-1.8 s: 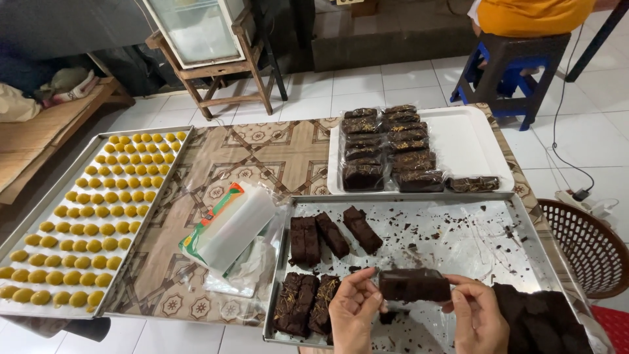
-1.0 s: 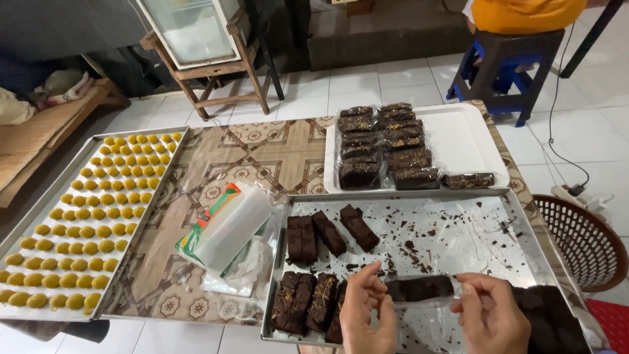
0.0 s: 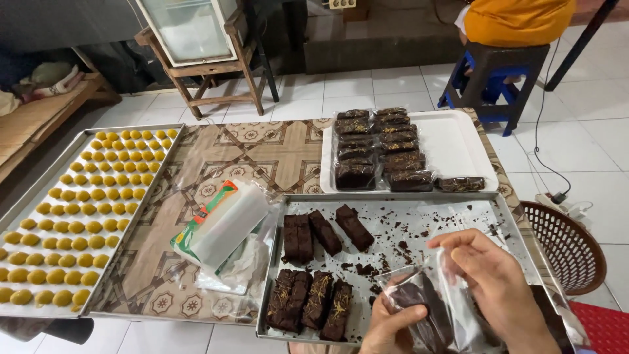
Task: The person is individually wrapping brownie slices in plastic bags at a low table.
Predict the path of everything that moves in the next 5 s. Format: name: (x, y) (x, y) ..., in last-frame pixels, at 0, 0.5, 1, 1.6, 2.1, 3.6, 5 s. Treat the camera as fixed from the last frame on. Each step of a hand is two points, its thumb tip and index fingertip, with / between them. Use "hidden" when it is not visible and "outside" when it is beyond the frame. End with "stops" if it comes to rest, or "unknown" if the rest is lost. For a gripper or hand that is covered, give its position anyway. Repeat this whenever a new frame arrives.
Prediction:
brownie slice in clear plastic bag: (421, 307) (407, 296) (411, 302) (422, 317) (420, 322) (397, 312) (369, 316)
left hand: (423, 313)/(416, 278) (400, 293)/(395, 274) (369, 273)/(391, 253) (404, 282)/(405, 261) (403, 268)/(403, 268) (399, 291)/(403, 279) (372, 295)/(372, 294)
right hand: (460, 255)/(444, 246) (447, 297)/(460, 268) (434, 309)/(435, 301) (437, 319)/(437, 317) (431, 325)/(435, 329) (405, 289)/(402, 270) (455, 191)/(442, 185)

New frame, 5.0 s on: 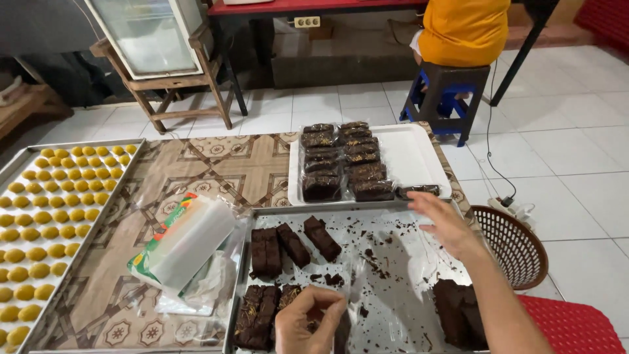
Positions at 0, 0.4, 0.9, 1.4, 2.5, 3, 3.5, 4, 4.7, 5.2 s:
brownie slice in clear plastic bag: (340, 329) (348, 329) (355, 334) (359, 329) (368, 307) (362, 310) (364, 308) (367, 307) (396, 340) (385, 353)
left hand: (343, 308)/(342, 307) (349, 308)/(347, 311) (356, 312)/(355, 313) (360, 312)/(359, 313) (344, 289)/(332, 272) (329, 286)/(333, 277) (326, 282)/(334, 283) (330, 281)/(337, 283) (361, 328)/(360, 326) outside
right hand: (418, 201)/(406, 195) (438, 187)/(432, 183) (489, 200)/(477, 208) (445, 187)/(443, 185) (365, 318)/(373, 274) (371, 311)/(372, 273) (396, 288)/(382, 279) (405, 285)/(404, 280) (434, 323)/(430, 316) outside

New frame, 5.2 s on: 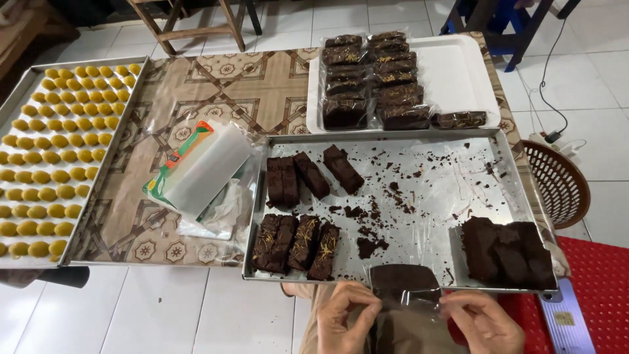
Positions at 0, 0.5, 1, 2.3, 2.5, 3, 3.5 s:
left hand: (379, 310)/(376, 307) (368, 296)/(367, 304) (368, 298)/(368, 303) (366, 303)/(369, 285) (412, 318)/(409, 289) (400, 298)/(403, 267) (389, 264)/(384, 268)
right hand: (451, 313)/(451, 302) (446, 301)/(444, 297) (445, 298)/(444, 297) (440, 299)/(440, 296) (441, 298)/(441, 294) (435, 299)/(428, 278) (448, 276)/(444, 254)

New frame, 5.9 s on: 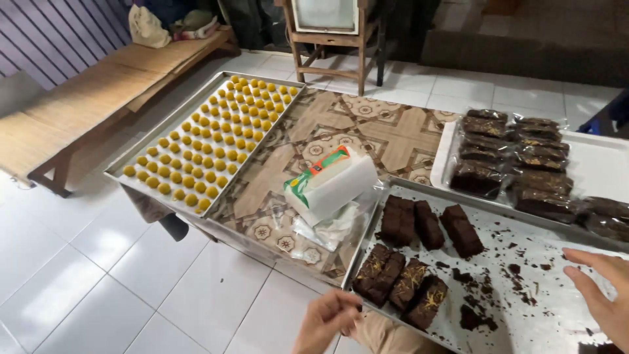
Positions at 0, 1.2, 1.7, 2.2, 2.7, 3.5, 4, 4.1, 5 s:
clear plastic bag: hidden hidden (359, 159) (390, 167) (506, 323) outside outside outside (477, 349)
left hand: (355, 313)/(359, 302) (386, 188)/(387, 182) (381, 166)/(375, 168) (397, 151)/(398, 152) (509, 283)/(500, 285) (476, 351)/outside outside/(511, 352) outside outside/(447, 308)
right hand: (570, 273)/(568, 252) (552, 324)/(543, 305) unknown

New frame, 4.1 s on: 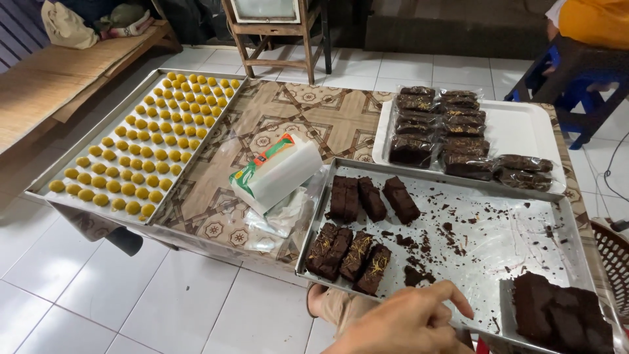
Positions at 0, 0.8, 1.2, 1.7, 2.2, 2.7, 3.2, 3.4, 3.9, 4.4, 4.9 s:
clear plastic bag: (410, 335) (408, 300) (365, 304) (327, 306) (315, 306) (313, 303) (317, 287) (311, 291) (324, 264) (358, 235) (381, 230)
brownie slice with cheese topping: (374, 268) (374, 268) (374, 268) (374, 268) (379, 271) (387, 279) (390, 283) (392, 282) (412, 262) (433, 281) (419, 287)
left hand: (443, 331)/(464, 315) (390, 320)/(382, 269) (318, 294)/(343, 291) (276, 288)/(299, 279) (261, 289)/(281, 282) (259, 287)/(278, 280) (261, 284)/(281, 278) (261, 286)/(281, 279) (273, 260)/(293, 253) (316, 236)/(332, 224) (350, 241)/(358, 228)

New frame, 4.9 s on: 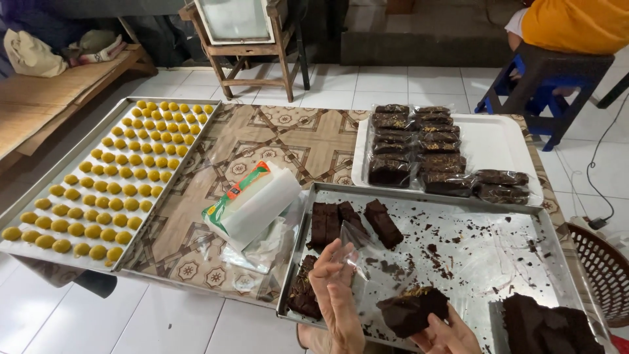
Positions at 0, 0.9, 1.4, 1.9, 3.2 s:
clear plastic bag: (366, 267) (398, 285) (401, 281) (393, 280) (399, 262)
brownie slice with cheese topping: (414, 311) (405, 312) (402, 310) (398, 300) (421, 279)
left hand: (333, 284)/(342, 267) (363, 289)/(369, 275) (377, 270)/(375, 248) (360, 263)/(373, 249) (427, 291)/(424, 282)
right hand: (436, 320)/(426, 295) (431, 315)/(415, 313) (426, 314)/(409, 295) (417, 315)/(408, 283) (420, 302)/(414, 277)

